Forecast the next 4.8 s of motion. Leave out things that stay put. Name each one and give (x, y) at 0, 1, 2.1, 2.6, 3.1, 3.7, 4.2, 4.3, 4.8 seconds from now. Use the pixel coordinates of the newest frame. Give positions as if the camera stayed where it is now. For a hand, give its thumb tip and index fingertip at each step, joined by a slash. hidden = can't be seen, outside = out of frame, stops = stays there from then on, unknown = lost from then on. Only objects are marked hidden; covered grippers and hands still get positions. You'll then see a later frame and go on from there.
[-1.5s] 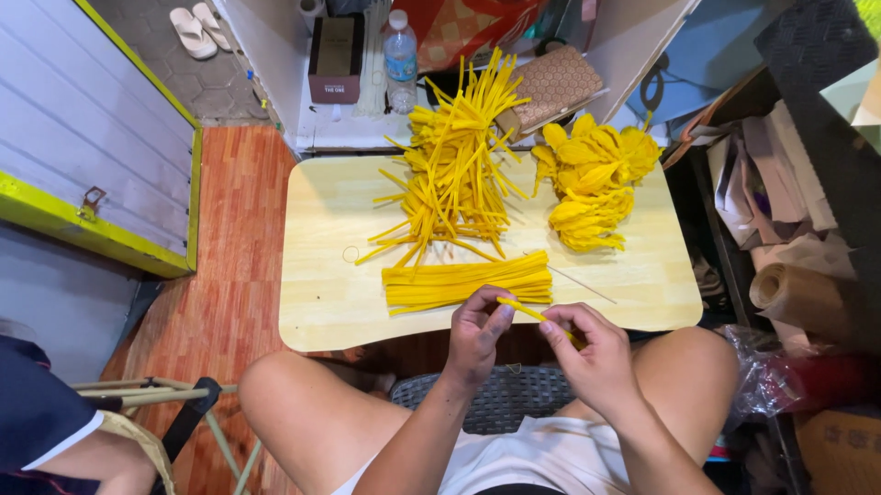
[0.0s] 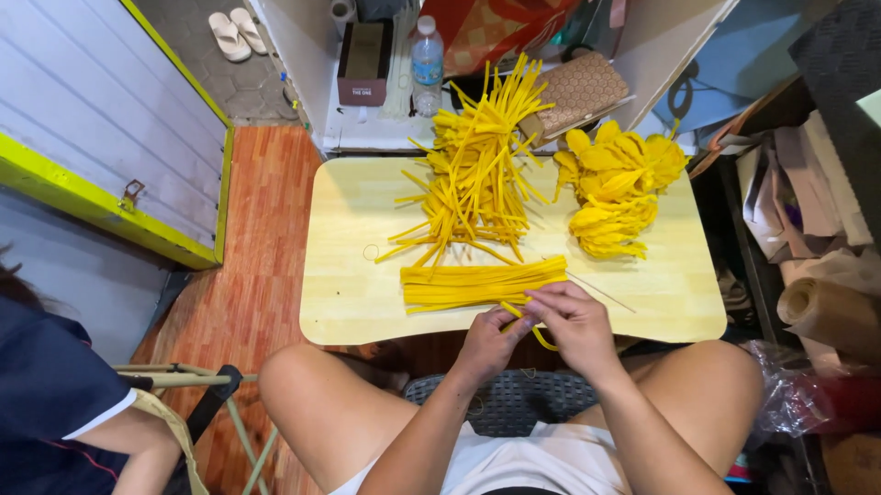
yellow pipe cleaner petal: (524, 316) (545, 310) (555, 320) (521, 332) (514, 335) (527, 353) (530, 356) (531, 360) (544, 402)
left hand: (537, 315)/(541, 316) (537, 319)/(545, 318) (516, 351)/(524, 356) (506, 344)/(504, 345) (509, 342)/(499, 334) (520, 360)/(510, 356) (513, 364)/(514, 356) (515, 367)/(512, 364) (533, 407)/(525, 402)
right hand: (528, 304)/(529, 289) (618, 259)/(606, 266) (615, 270)/(607, 271) (518, 341)/(515, 336) (526, 340)/(521, 334) (526, 351)/(524, 367) (526, 350)/(531, 376) (526, 354)/(538, 374) (541, 401)/(540, 410)

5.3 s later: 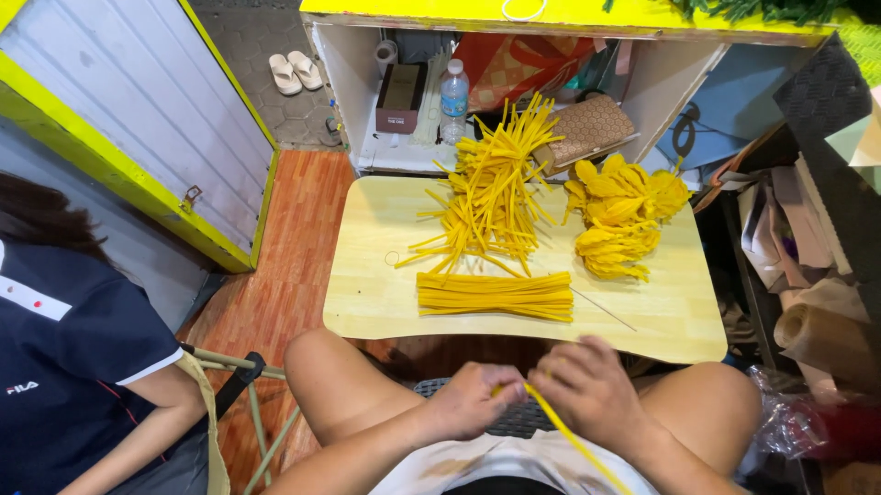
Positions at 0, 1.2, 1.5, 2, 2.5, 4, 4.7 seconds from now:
yellow pipe cleaner petal: (527, 389) (526, 360) (528, 365) (518, 358) (503, 174) hidden hidden
left hand: (523, 389)/(524, 401) (517, 361)/(511, 362) (520, 375)/(524, 375) (494, 350)/(495, 359) (437, 314)/(450, 317) (464, 346)/(465, 346) (505, 320)/(497, 294)
right hand: (536, 384)/(533, 379) (531, 361)/(525, 365) (534, 368)/(535, 376) (527, 357)/(533, 366) (508, 180)/(506, 197) (508, 289)/(511, 285) (504, 288)/(506, 287)

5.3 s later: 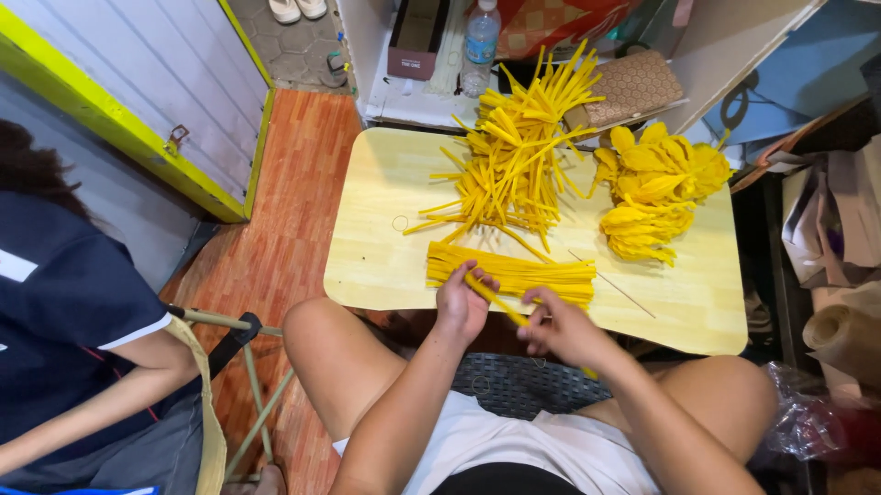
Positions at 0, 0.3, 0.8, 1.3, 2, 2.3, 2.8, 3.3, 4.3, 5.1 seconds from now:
folded yellow pipe cleaners: (518, 318) (500, 355) (497, 326) (496, 342) (492, 347) (499, 347) (509, 324) (507, 323) (511, 347) (404, 265)
left hand: (464, 266)/(473, 263) (471, 280)/(477, 287) (490, 289)/(506, 295) (485, 287)/(483, 299) (486, 293)/(484, 305) (499, 301)/(495, 315) (521, 316)/(536, 330) (513, 304)/(525, 324) (517, 341)/(517, 332) (404, 268)/(413, 262)
right hand: (521, 334)/(522, 305) (513, 370)/(496, 362) (502, 342)/(496, 347) (496, 358)/(491, 347) (510, 351)/(498, 335) (506, 356)/(493, 347) (503, 339)/(500, 331) (504, 343)/(503, 336) (522, 356)/(523, 337) (450, 290)/(447, 287)

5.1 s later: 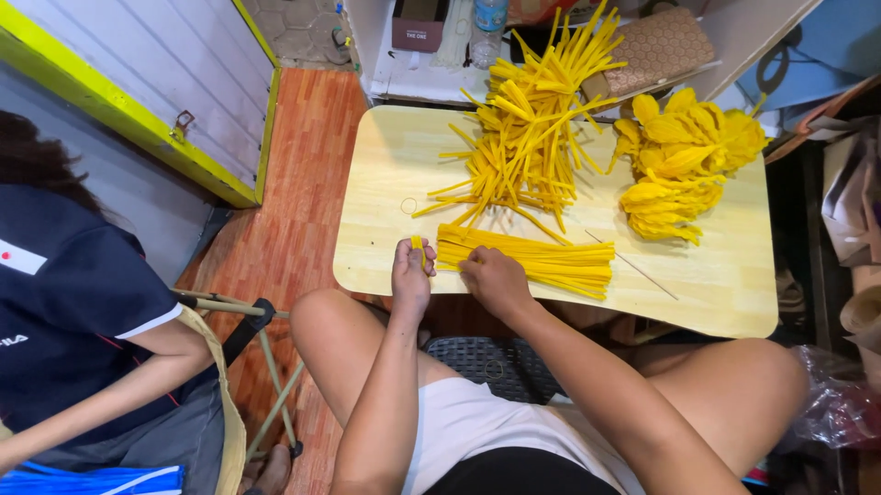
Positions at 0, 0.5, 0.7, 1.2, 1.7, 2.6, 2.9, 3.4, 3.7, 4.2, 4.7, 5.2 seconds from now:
folded yellow pipe cleaners: (416, 247) (448, 258) (457, 259) (458, 263) (467, 264) (470, 269) (459, 267) (505, 280) (534, 300) (540, 312) (580, 300) (587, 329)
single yellow pipe cleaner: hidden (530, 275) (522, 273) (528, 278) (538, 276) (556, 292) (536, 283) (592, 299) (560, 349) (558, 348) (622, 277) (633, 297)
left hand: (416, 251)/(425, 244) (445, 242)/(457, 240) (454, 243)/(466, 239) (453, 243)/(469, 238) (467, 250)/(479, 240) (485, 262)/(490, 246) (463, 250)/(469, 241) (522, 278)/(523, 292) (556, 310)/(556, 313) (556, 318)/(559, 315) (571, 305)/(579, 316) (576, 340)/(575, 346)
right hand: (464, 273)/(460, 270) (484, 252)/(479, 249) (480, 254)/(477, 251) (479, 255)/(478, 253) (486, 250)/(486, 251) (510, 268)/(510, 263) (537, 289)/(539, 275) (684, 256)/(681, 248) (549, 296)/(544, 282) (563, 281)/(551, 286) (702, 241)/(675, 240) (694, 247)/(683, 255)

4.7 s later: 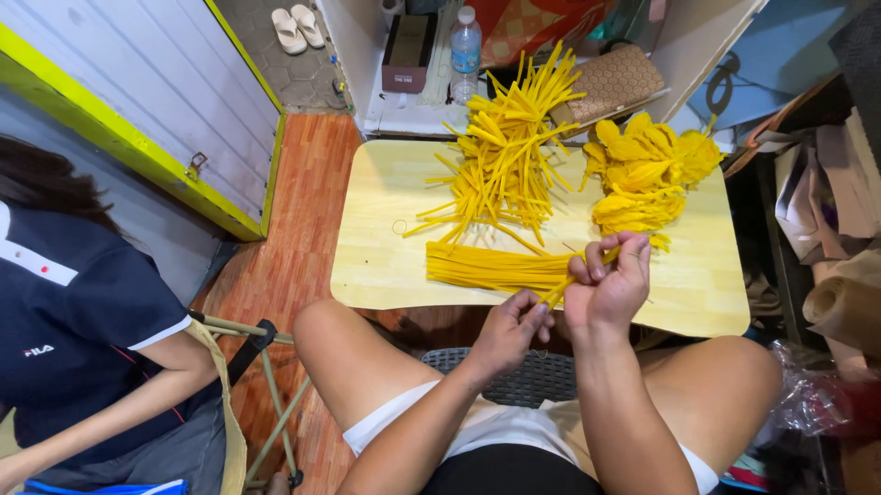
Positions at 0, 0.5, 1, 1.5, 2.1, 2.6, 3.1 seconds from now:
folded yellow pipe cleaners: (551, 297) (560, 325) (519, 315) (531, 320) (532, 364) (526, 332) (529, 335)
single yellow pipe cleaner: (585, 274) (598, 292) (571, 312) (545, 330) (552, 372) (533, 331) (541, 331)
left hand: (544, 303)/(552, 313) (550, 335)/(550, 342) (518, 330)/(513, 332) (512, 332)/(517, 326) (536, 359)/(527, 376) (509, 341)/(518, 332) (515, 342)/(515, 342)
right hand: (648, 235)/(626, 237) (648, 245)/(638, 252) (535, 332)/(537, 326) (528, 321)/(529, 330) (549, 363)/(536, 364) (535, 336)/(533, 333) (534, 336)/(532, 340)

